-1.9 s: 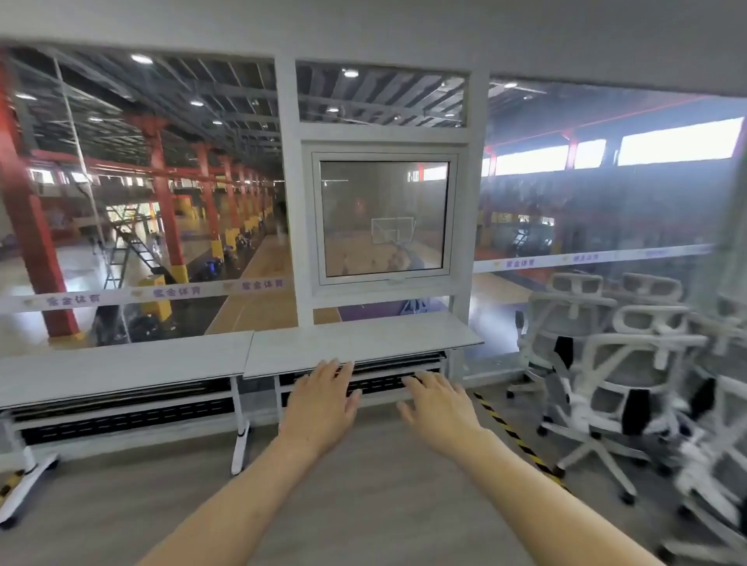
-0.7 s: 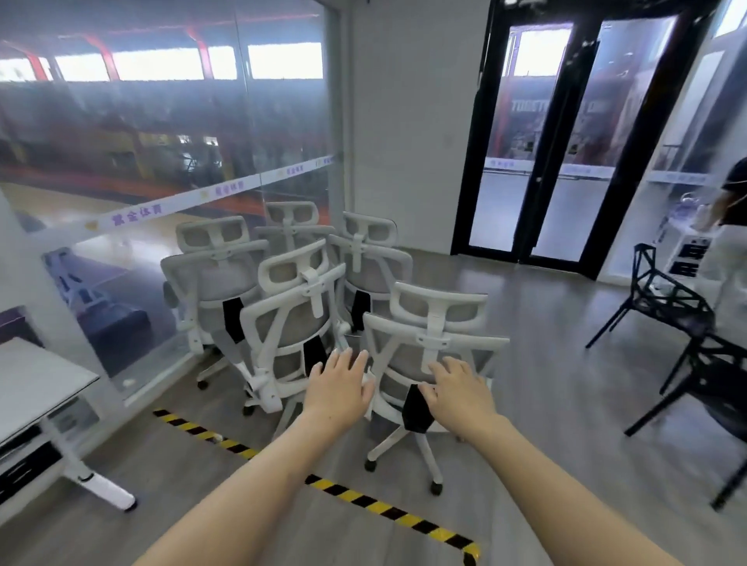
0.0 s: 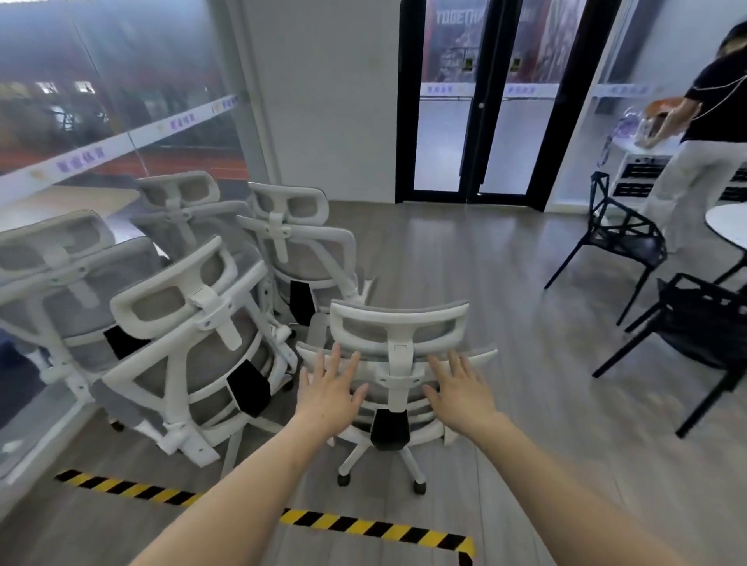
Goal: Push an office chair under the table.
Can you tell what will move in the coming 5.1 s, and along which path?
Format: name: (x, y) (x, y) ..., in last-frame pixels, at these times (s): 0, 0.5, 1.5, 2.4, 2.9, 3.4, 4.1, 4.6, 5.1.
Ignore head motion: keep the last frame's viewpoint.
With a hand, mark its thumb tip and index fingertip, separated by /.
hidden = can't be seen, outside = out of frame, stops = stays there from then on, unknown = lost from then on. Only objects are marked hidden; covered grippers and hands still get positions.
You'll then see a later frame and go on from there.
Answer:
white mesh office chair: (394, 389) (395, 392) outside outside hidden hidden hidden hidden hidden
left hand: (365, 382)/(354, 349) (371, 385)/(357, 357) outside unknown
right hand: (426, 382)/(433, 350) (418, 392)/(431, 355) outside unknown

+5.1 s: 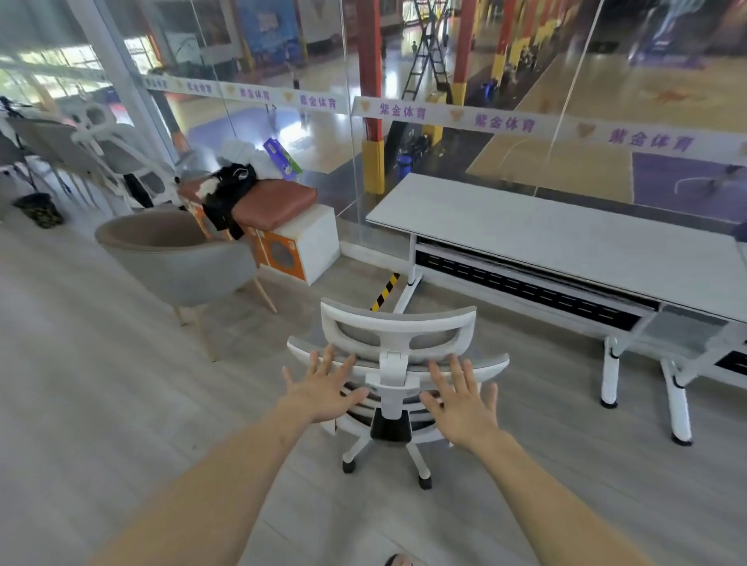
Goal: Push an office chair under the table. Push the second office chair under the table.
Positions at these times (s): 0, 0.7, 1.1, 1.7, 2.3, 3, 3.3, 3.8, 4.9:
white mesh office chair: (394, 387) (394, 346) (378, 337) hidden hidden hidden hidden hidden hidden
left hand: (368, 387)/(353, 354) (344, 299)/(341, 279) (392, 301)/(401, 291) outside unknown
right hand: (424, 389)/(432, 359) (391, 310)/(403, 288) (436, 334)/(447, 327) outside unknown

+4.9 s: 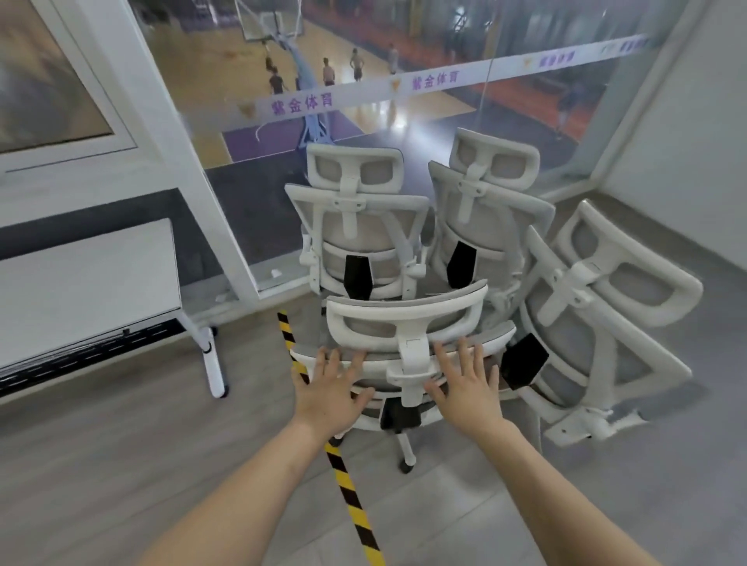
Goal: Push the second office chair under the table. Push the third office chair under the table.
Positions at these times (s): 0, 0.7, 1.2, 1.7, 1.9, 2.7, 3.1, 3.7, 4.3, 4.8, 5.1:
white mesh office chair: (405, 371) (333, 483) outside outside outside outside hidden hidden hidden hidden hidden
left hand: (371, 384)/(360, 347) outside outside outside unknown
right hand: (426, 377)/(439, 341) outside/(335, 534) outside outside outside unknown

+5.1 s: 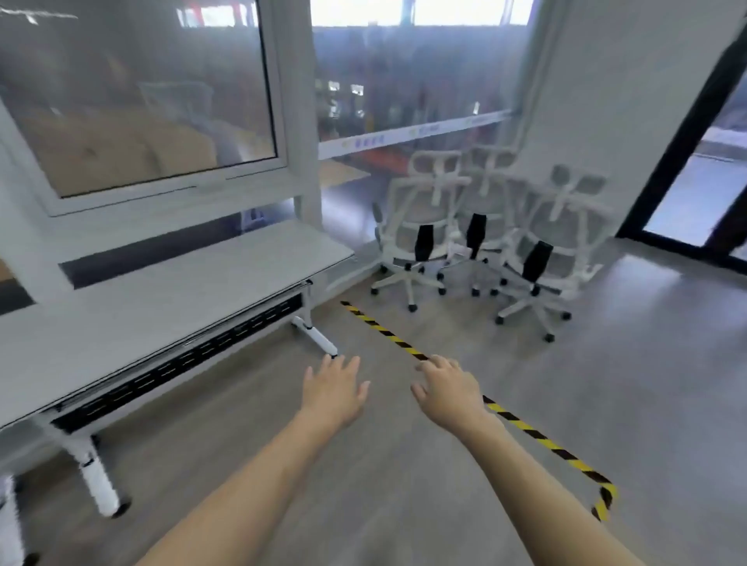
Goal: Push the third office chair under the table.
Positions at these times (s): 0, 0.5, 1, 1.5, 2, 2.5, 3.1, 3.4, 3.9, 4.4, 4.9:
white mesh office chair: (554, 245) (554, 245) (554, 245) (554, 245) (555, 239) (556, 246) (560, 247) (553, 250) (540, 268) (514, 297) (492, 350)
left hand: (367, 379)/(355, 356) (489, 265)/(483, 252) (547, 214)/(541, 210) (550, 197)/(544, 197) (556, 183)/(553, 181) (553, 192)/(555, 186) (556, 201)/(555, 193) (554, 210)/(549, 202) (550, 233)/(538, 224) (532, 274)/(511, 263) (527, 344)/(492, 333)
right hand: (412, 379)/(416, 365) (525, 272)/(530, 269) (578, 223)/(582, 223) (580, 201)/(583, 202) (579, 193)/(586, 189) (571, 201)/(584, 192) (575, 205)/(587, 198) (576, 214)/(586, 204) (574, 238)/(581, 225) (559, 273)/(553, 262) (546, 328)/(526, 307)

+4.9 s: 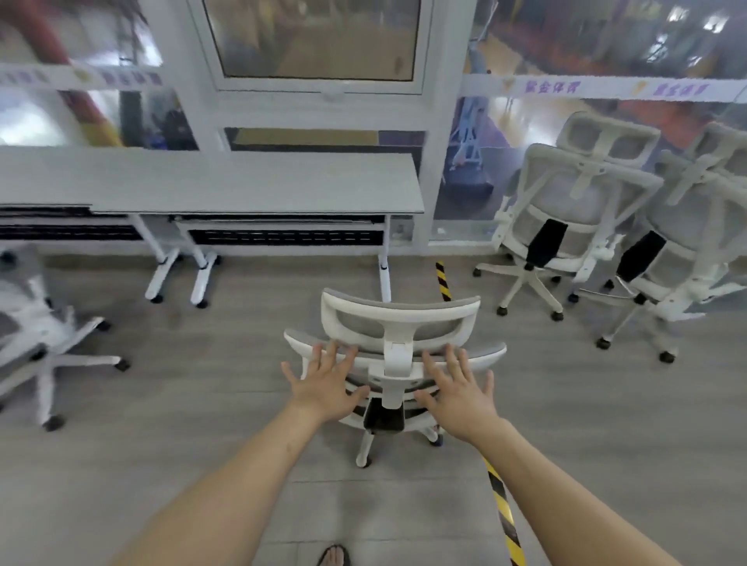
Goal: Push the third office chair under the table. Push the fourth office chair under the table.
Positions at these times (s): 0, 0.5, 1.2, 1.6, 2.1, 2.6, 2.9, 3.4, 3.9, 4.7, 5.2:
white mesh office chair: (393, 373) (259, 436) (106, 440) (66, 398) (47, 352) (12, 348) (101, 352) stops
white mesh office chair: (566, 210) (566, 210) (566, 210) (566, 210) (566, 210) (566, 210) (566, 210) (566, 210) (566, 210) (552, 218) (538, 227)
left hand: (368, 383)/(354, 345) (212, 496)/(181, 450) outside outside outside outside (157, 334)/(171, 316) (431, 328)/(435, 313) (524, 213)/(523, 204) (577, 149)/(573, 138) (570, 159)/(567, 143)
right hand: (418, 387)/(427, 350) (266, 458)/(269, 405) (49, 463)/(69, 407) outside/(19, 358) outside/(2, 308) (62, 331)/(83, 329) (214, 352)/(234, 345) (490, 355)/(500, 353) (565, 226)/(570, 230) (614, 162)/(617, 155) (597, 168)/(609, 156)

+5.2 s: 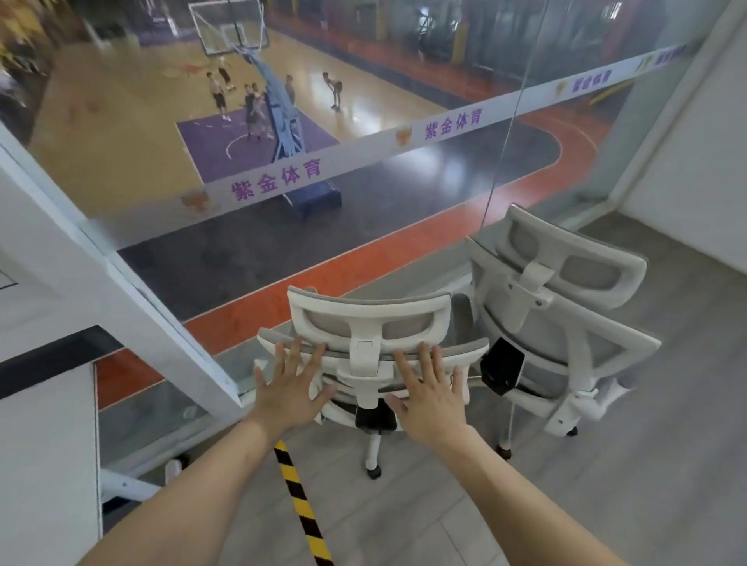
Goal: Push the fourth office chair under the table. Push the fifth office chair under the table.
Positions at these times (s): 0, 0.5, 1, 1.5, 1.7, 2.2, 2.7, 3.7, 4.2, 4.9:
white mesh office chair: (369, 373) (378, 405) outside outside outside hidden hidden hidden hidden hidden
left hand: (337, 381)/(321, 340) (343, 433)/(326, 385) outside outside unknown
right hand: (389, 390)/(402, 348) (403, 437)/(414, 389) outside outside unknown

